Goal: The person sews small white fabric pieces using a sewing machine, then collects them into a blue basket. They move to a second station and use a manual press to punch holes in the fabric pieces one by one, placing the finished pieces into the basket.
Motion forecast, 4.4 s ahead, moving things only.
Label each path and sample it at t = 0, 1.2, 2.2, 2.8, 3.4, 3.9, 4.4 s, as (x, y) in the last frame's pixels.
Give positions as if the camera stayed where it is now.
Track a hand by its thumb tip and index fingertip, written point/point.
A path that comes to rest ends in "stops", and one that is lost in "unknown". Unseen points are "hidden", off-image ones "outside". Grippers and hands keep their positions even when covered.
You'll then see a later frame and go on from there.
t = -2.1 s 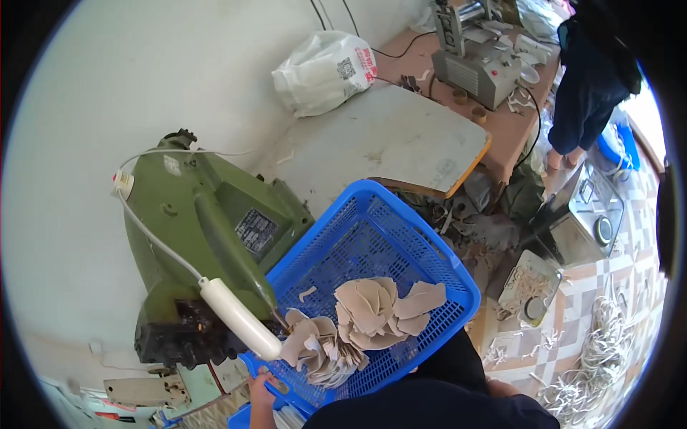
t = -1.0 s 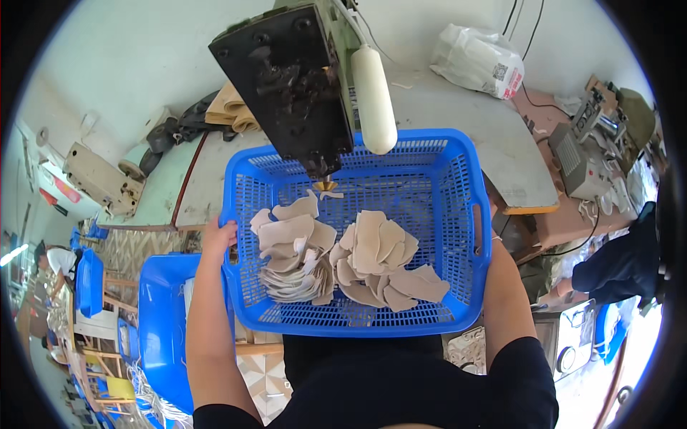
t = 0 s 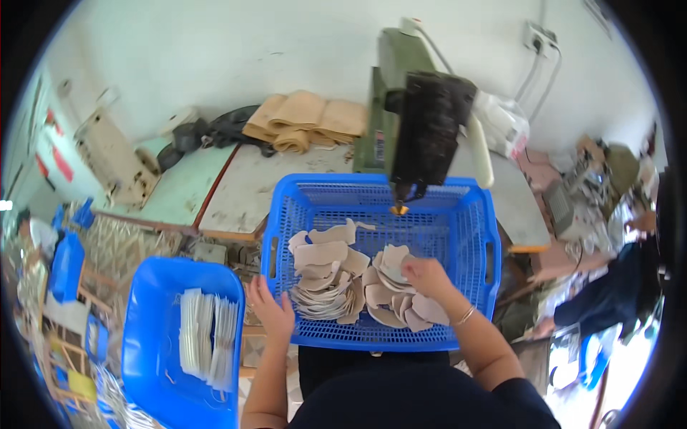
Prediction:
white and beige fabric piece: (395, 263) (401, 257) (404, 234) (379, 229) (404, 230) (385, 229) (385, 238)
left hand: (282, 291)/(263, 276) (402, 258)/(400, 254) (393, 234)/(392, 234) (364, 227)/(365, 228) (390, 237)/(390, 236) (368, 228)/(370, 226) (372, 226)/(372, 223)
right hand: (406, 271)/(406, 267) (407, 269)/(410, 267) (419, 227)/(410, 230) (394, 230)/(387, 235) (417, 225)/(411, 225) (398, 228)/(393, 234) (395, 233)/(391, 236)

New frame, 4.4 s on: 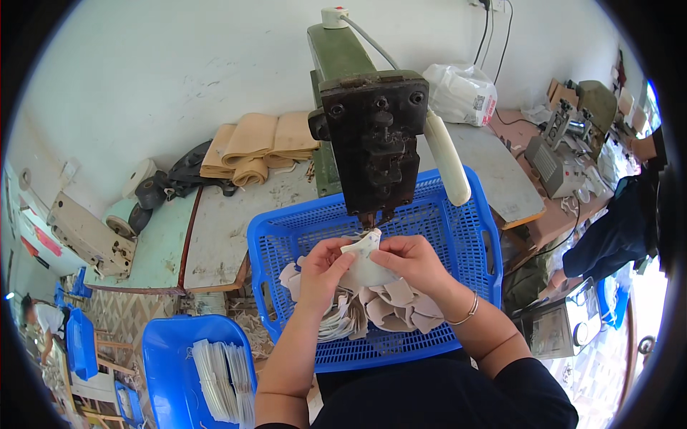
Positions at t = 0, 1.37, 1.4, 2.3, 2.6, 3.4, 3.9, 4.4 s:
white and beige fabric piece: (366, 262) (370, 268) (369, 267) (350, 241) (348, 242) (374, 259) (392, 248) (378, 248)
left hand: (350, 252)/(349, 249) (345, 265)/(334, 252) (350, 264)/(340, 251) (351, 243)/(343, 224) (349, 246)/(338, 229) (363, 259)/(357, 257) (375, 245)/(375, 248) (354, 246)/(358, 248)
right hand: (375, 256)/(372, 259) (395, 267)/(390, 260) (393, 266)/(388, 259) (367, 251)/(361, 243) (368, 250)/(362, 246) (387, 252)/(383, 249) (404, 247)/(397, 248) (390, 247)/(385, 247)

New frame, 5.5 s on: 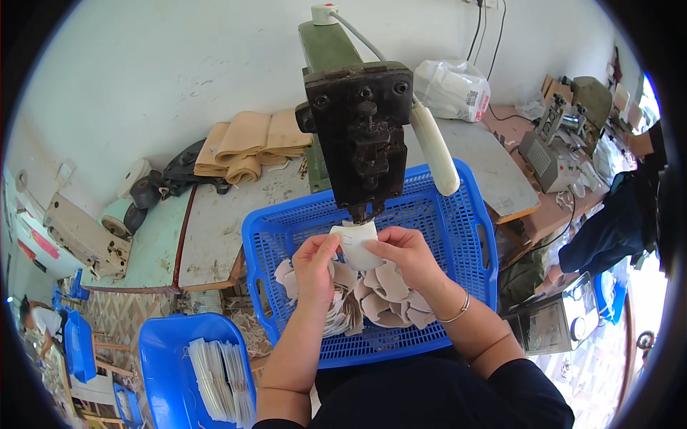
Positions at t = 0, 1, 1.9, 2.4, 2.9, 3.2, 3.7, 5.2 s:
white and beige fabric piece: (359, 246) (384, 233) (344, 257) (207, 248) stops
white and beige fabric piece: hidden hidden hidden (382, 270) (377, 273) (375, 279) (379, 267) (373, 241)
left hand: (333, 240)/(336, 240) (363, 235)/(360, 242) (341, 269)/(337, 260) (196, 235)/(188, 232) (351, 280)/(341, 266) (383, 295)/(377, 268) (363, 260)/(362, 257) (360, 233)/(352, 239)
right hand: (371, 245)/(368, 245) (394, 225)/(392, 227) (363, 261)/(360, 257) (386, 273)/(394, 248) (382, 262)/(382, 255) (386, 270)/(383, 260) (388, 262)/(389, 257) (387, 231)/(387, 234)

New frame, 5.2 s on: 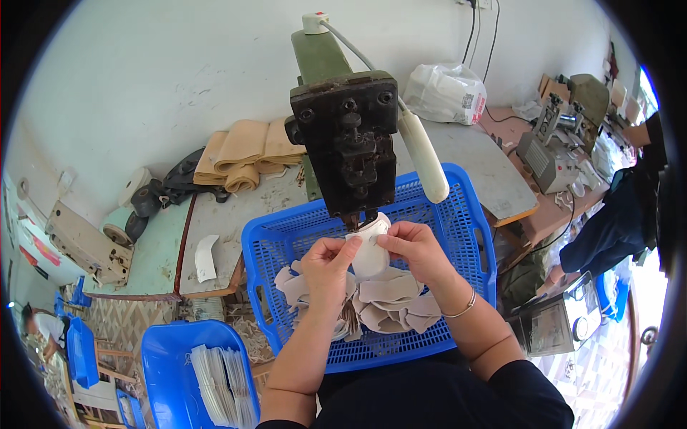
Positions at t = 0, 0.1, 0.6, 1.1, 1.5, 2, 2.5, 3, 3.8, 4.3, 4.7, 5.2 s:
white and beige fabric piece: (369, 248) (365, 249) (341, 254) (368, 259) (368, 256) (378, 252) (383, 246) (374, 259) (356, 254) (341, 242) (340, 245) (365, 254)
left hand: (356, 240)/(348, 246) (350, 241)/(343, 246) (326, 244)/(321, 246) (356, 244)/(353, 247) (355, 243)/(354, 249) (358, 249)/(360, 253) (361, 248)/(364, 252) (350, 261)/(353, 261) (355, 255)/(345, 245) (340, 239)/(332, 217) (338, 243)/(327, 228) (354, 257)/(346, 255)
right hand: (382, 238)/(383, 241) (377, 241)/(379, 244) (354, 250)/(356, 254) (372, 251)/(373, 248) (378, 252)/(377, 246) (381, 241)/(381, 234) (382, 237)/(376, 221) (394, 253)/(385, 237) (375, 254)/(378, 251) (359, 246)/(365, 249) (359, 246)/(363, 251) (371, 239)/(372, 241)

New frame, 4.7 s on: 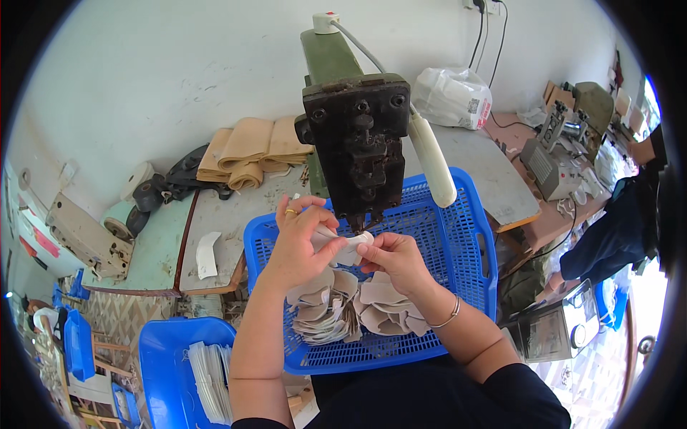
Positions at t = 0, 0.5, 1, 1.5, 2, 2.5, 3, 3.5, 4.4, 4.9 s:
white and beige fabric piece: (343, 246) (368, 255) (374, 259) (390, 248) (376, 251) (355, 258) (349, 274) (309, 295) (208, 243) (211, 253)
left hand: (341, 244)/(331, 229) (357, 259)/(349, 256) (363, 254)/(359, 256) (370, 246)/(372, 250) (356, 247)/(357, 250) (334, 252)/(335, 252) (357, 290)/(351, 279) (322, 304)/(333, 302) (207, 236)/(191, 232) (371, 278)/(380, 269)
right hand: (362, 247)/(366, 253) (374, 241)/(375, 243) (383, 255)/(378, 253) (397, 240)/(394, 239) (384, 242)/(382, 242) (363, 252)/(363, 252) (367, 276)/(365, 270) (366, 297)/(357, 291) (404, 297)/(405, 281) (401, 278)/(396, 262)

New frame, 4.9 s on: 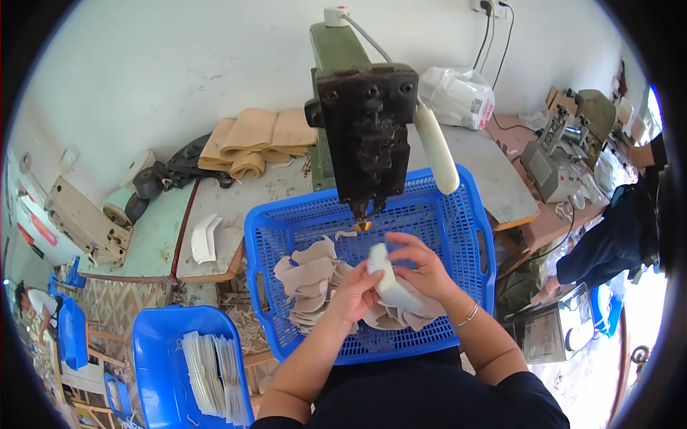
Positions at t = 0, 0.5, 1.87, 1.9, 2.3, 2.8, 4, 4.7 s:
white and beige fabric piece: (391, 282) (370, 275) (356, 251) (354, 251) (345, 253) (371, 251) (383, 235) (379, 233)
left hand: (369, 270)/(379, 262) (341, 267)/(336, 258) (343, 238)/(344, 244) (342, 238)/(342, 243) (332, 241)/(333, 243) (363, 237)/(362, 241) (363, 241)/(368, 241) (359, 247)/(365, 248)
right hand: (400, 271)/(395, 254) (385, 276)/(379, 272) (369, 248)/(368, 252) (368, 248)/(366, 253) (356, 252)/(356, 255) (382, 252)/(381, 248) (395, 236)/(394, 222) (394, 233)/(387, 206)

